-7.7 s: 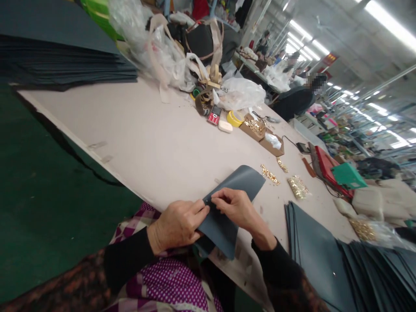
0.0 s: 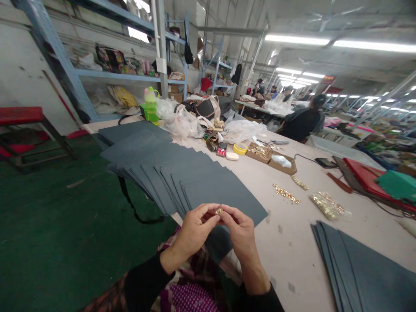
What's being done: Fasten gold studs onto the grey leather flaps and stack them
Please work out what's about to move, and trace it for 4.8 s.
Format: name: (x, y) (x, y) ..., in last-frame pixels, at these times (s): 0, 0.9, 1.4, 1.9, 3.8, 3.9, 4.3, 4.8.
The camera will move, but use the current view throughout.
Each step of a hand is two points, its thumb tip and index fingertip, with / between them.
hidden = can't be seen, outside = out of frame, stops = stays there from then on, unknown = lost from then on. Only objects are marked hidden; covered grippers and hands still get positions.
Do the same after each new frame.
grey leather flap: (224, 195) (224, 195) (224, 195) (216, 225) (256, 234) (258, 236) (258, 238) (254, 235)
gold stud: hidden (213, 226) (201, 217) hidden hidden hidden hidden (236, 227)
left hand: (220, 216)/(223, 209) (213, 228)/(221, 228) (202, 218)/(205, 218) (193, 241)/(191, 251) (212, 244)/(237, 232) (213, 245)/(238, 231) (218, 249)/(238, 232) (222, 251)/(238, 235)
right hand: (222, 212)/(219, 208) (215, 230)/(211, 228) (204, 216)/(203, 216) (214, 228)/(211, 232) (282, 196)/(277, 193) (279, 194)/(276, 194) (279, 193)/(278, 191) (276, 201)/(275, 201)

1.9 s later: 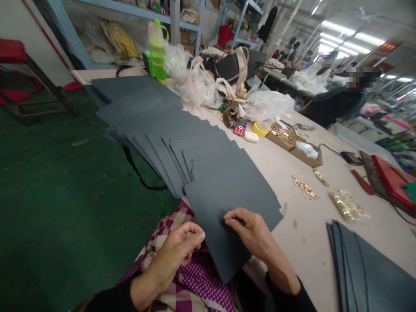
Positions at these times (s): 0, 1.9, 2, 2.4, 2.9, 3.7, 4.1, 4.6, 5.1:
grey leather flap: (231, 215) (273, 229) (276, 232) (278, 234) (274, 231) (272, 230) (278, 232) (292, 241) outside
gold stud: hidden hidden hidden hidden (252, 219) (250, 218) (251, 220) (263, 225) outside
left hand: (207, 232)/(202, 238) (222, 230)/(251, 223) (223, 231)/(252, 222) (229, 237)/(251, 223) (233, 240)/(253, 227) (236, 240)/(249, 230) (234, 232)/(251, 227) (242, 238)/(255, 232) (259, 253)/(255, 226)
right hand: (229, 218)/(225, 221) (302, 191)/(296, 186) (299, 188)/(294, 187) (298, 186)/(297, 184) (306, 200)/(301, 198) (252, 221)/(249, 223) (250, 220)/(252, 218) (298, 239)/(305, 218) outside

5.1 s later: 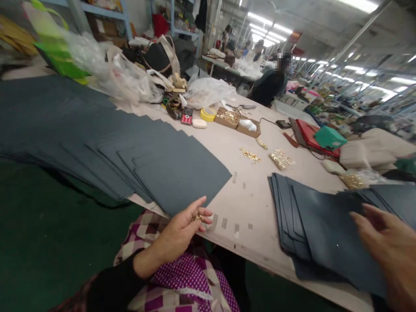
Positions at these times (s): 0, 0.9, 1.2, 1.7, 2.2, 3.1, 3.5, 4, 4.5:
grey leather flap: (335, 234) (326, 221) stops
grey leather flap: (185, 173) (179, 182) (171, 204) (176, 203) (174, 201) (178, 198) (219, 192) (218, 189) (215, 188)
gold stud: hidden hidden (163, 195) (168, 206) (171, 200) hidden hidden hidden hidden
left hand: (205, 219)/(206, 199) (159, 219)/(162, 209) (152, 221)/(157, 222) (169, 226)/(173, 226) (164, 209)/(156, 233) (175, 209)/(174, 228) (183, 210)/(202, 192) (183, 213)/(201, 193) unknown
right hand: (351, 214)/(356, 207) (183, 183)/(180, 185) (179, 196)/(179, 200) (183, 208)/(181, 212) (183, 205)/(183, 210) (188, 202)/(193, 203) (218, 179)/(217, 182) (247, 156)/(245, 157) (253, 150)/(251, 152)

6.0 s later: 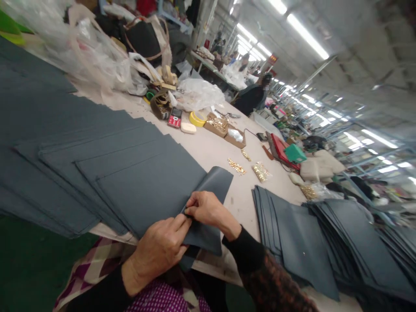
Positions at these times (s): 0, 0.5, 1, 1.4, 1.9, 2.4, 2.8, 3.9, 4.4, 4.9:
grey leather flap: (207, 212) (210, 212) (255, 222) (294, 230) stops
grey leather flap: (148, 182) (148, 182) (148, 182) (148, 182) (148, 182) (148, 182) (148, 182) (156, 240) (159, 238) (159, 231)
handful of gold studs: hidden hidden (186, 248) (177, 244) hidden hidden hidden hidden hidden hidden
gold stud: (185, 212) (191, 210) (251, 231) (303, 249) stops
gold stud: hidden hidden hidden hidden (167, 240) (164, 237) (164, 235) (165, 229) (175, 223) (172, 229)
left hand: (179, 238)/(190, 224) (192, 241)/(201, 228) (177, 220)/(198, 219) (177, 230)/(189, 216) (164, 224)/(180, 213) (161, 221)/(175, 208) (164, 228)/(168, 209) (151, 253)/(155, 245) (151, 243)/(142, 266) (150, 240)/(137, 265)
right hand: (189, 211)/(188, 210) (233, 209)/(235, 192) unknown

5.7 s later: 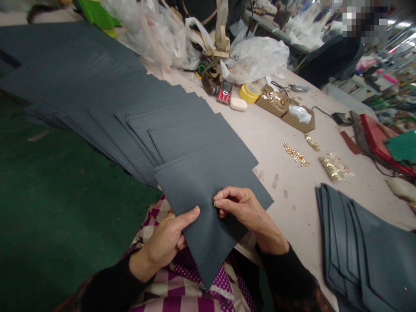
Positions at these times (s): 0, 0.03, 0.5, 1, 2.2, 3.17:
grey leather flap: (209, 206) (210, 207) (208, 205) (253, 206) (257, 200) (254, 204)
gold stud: (214, 203) (214, 202) (205, 203) hidden hidden hidden
left hand: (203, 209)/(199, 217) (202, 209)/(200, 215) (195, 208)/(202, 204) (208, 212)/(232, 196) (214, 218)/(238, 200) (226, 222)/(235, 210)
right hand: (214, 203)/(216, 203) (214, 203)/(216, 203) (205, 199)/(212, 199) (263, 182)/(262, 188) (301, 159)/(294, 161) (237, 196)/(234, 201)

